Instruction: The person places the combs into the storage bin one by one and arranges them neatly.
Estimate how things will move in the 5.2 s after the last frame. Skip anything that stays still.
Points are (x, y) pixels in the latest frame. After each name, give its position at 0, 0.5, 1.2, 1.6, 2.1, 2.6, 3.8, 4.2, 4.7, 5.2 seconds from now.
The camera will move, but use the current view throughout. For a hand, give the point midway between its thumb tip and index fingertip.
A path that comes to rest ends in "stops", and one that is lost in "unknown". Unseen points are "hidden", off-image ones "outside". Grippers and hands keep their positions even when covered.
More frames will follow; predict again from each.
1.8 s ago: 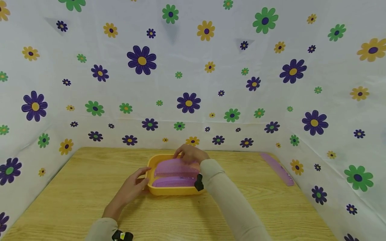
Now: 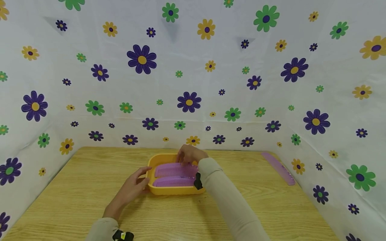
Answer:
right hand: (181, 162) (181, 163) (181, 164) (181, 163) (186, 159) (200, 156) (247, 161) (265, 162) (276, 165) (278, 167)

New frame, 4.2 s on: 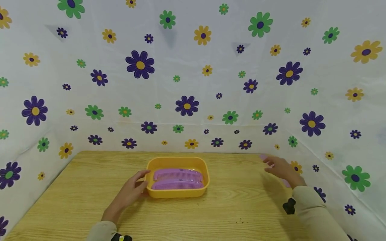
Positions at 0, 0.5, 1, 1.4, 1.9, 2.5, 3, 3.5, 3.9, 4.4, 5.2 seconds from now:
purple plastic comb: (276, 169) (276, 169) (276, 168) (276, 168) (270, 172) (271, 174) (269, 173) (265, 169) (258, 166) (249, 163) (239, 161)
right hand: (263, 165) (274, 167) (276, 169) (278, 171) (276, 175) (279, 173) (277, 170) (273, 166) (266, 163) (257, 161) (246, 158)

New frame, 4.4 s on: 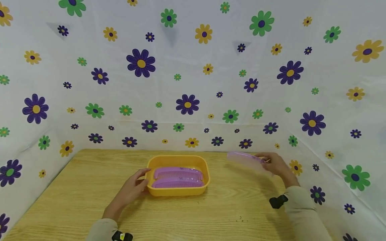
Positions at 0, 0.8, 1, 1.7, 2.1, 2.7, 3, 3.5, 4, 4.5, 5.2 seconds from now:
purple plastic comb: (250, 162) (239, 160) (236, 159) (227, 155) (218, 153) (208, 154) (203, 156) (198, 160) (191, 163) (186, 163) (182, 165)
right hand: (257, 160) (246, 157) (243, 156) (237, 152) (228, 150) (219, 151) (214, 153) (209, 155) (203, 157) (198, 158) (194, 159)

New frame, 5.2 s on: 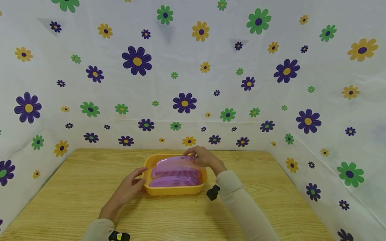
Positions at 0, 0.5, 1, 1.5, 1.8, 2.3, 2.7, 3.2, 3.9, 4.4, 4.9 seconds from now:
purple plastic comb: (179, 163) (177, 164) (176, 165) (176, 167) (175, 168) (175, 170) stops

